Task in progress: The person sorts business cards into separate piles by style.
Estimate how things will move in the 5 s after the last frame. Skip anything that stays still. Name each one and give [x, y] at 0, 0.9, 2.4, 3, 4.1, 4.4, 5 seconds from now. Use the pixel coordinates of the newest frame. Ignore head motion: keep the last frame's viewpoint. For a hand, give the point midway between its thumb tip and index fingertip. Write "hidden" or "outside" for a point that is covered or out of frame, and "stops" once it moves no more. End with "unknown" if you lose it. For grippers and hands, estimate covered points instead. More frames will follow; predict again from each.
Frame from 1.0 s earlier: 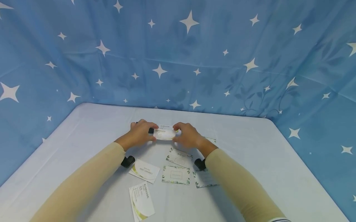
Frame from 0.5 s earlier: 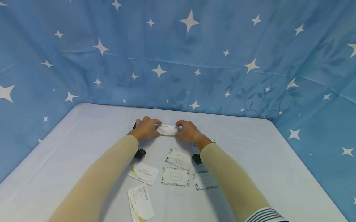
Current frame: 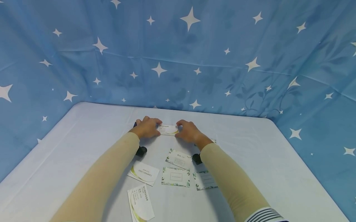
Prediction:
white business card with gold curve: [144, 173] [144, 173] [148, 169] [150, 165] [166, 133] [168, 131] [168, 131]
left hand: [163, 128] [163, 130] [144, 168] [144, 164] [161, 131] stops
right hand: [178, 129] [174, 129] [158, 174] [159, 167] [177, 133] [178, 131] [178, 131]

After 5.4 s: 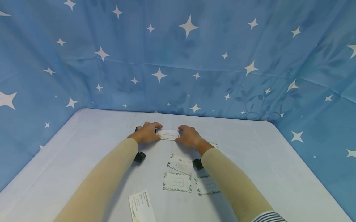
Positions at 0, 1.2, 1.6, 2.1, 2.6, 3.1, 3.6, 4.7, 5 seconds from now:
white business card with gold curve: [142, 207] [142, 207] [142, 207] [142, 207] [144, 204] [148, 186] stops
left hand: [164, 133] [161, 140] [149, 160] [138, 187] [136, 193] [137, 190] [144, 187] [143, 187] [141, 186]
right hand: [179, 134] [170, 140] [162, 160] [153, 205] [153, 211] [153, 191] [158, 190] stops

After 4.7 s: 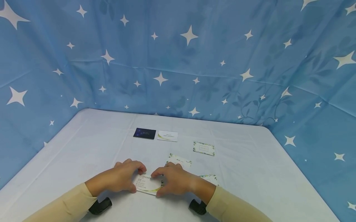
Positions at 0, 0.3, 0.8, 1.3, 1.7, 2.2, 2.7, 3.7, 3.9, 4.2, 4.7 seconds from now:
white business card with gold curve: [149, 184] [147, 183] [149, 169] [161, 148] [167, 136] [168, 133] [168, 133] [168, 131] [172, 132] stops
left hand: [143, 184] [141, 182] [144, 168] [154, 148] [162, 136] [164, 133] [164, 134] [164, 135] [166, 133] [177, 135] [198, 145]
right hand: [155, 187] [155, 185] [158, 172] [171, 150] [176, 138] [176, 135] [177, 135] [178, 135] [179, 135] [187, 139] [211, 147]

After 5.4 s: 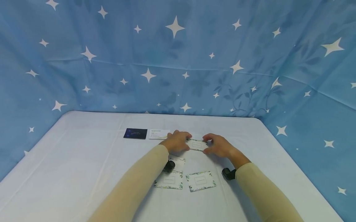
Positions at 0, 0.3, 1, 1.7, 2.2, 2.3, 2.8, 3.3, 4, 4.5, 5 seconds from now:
floral-bordered card: [197, 145] [191, 141] [183, 137] [182, 135] [182, 135] [182, 135] [182, 135] [182, 135] [182, 135] hidden hidden
floral-bordered card with text: [177, 163] [177, 163] [177, 163] [177, 163] [177, 163] [177, 163] [177, 163] [173, 162] [176, 151] [182, 137] [182, 135]
left hand: [194, 144] [188, 140] [179, 137] [177, 134] [177, 136] [176, 138] [170, 155] [167, 162] [170, 151] [179, 136] [179, 134]
right hand: [206, 145] [200, 140] [191, 136] [190, 135] [190, 135] [189, 138] [183, 156] [182, 163] [186, 151] [193, 135] [192, 135]

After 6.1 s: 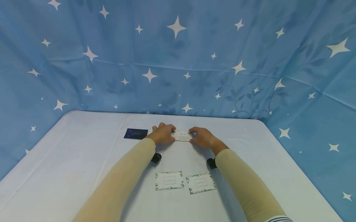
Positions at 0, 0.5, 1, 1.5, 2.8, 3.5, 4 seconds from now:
floral-bordered card with center box: [169, 180] [169, 180] [169, 180] [169, 180] [170, 180] [172, 172] [182, 137]
left hand: [178, 135] [178, 135] [178, 135] [176, 135] [163, 185] [165, 172] [178, 136]
right hand: [192, 136] [191, 136] [191, 136] [189, 135] [180, 180] [184, 171] [194, 138]

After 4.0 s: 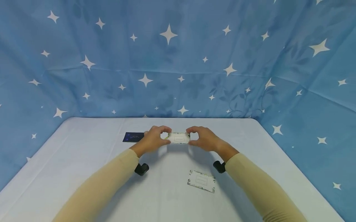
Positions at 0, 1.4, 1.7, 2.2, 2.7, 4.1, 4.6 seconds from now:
floral-bordered card with center box: [201, 181] [201, 181] [201, 181] [201, 181] [201, 181] [193, 177] [190, 172]
left hand: [174, 137] [175, 136] [174, 136] [177, 132] [186, 151] [194, 176] [192, 172]
right hand: [190, 138] [189, 136] [189, 136] [189, 134] [197, 148] [207, 183] [206, 176]

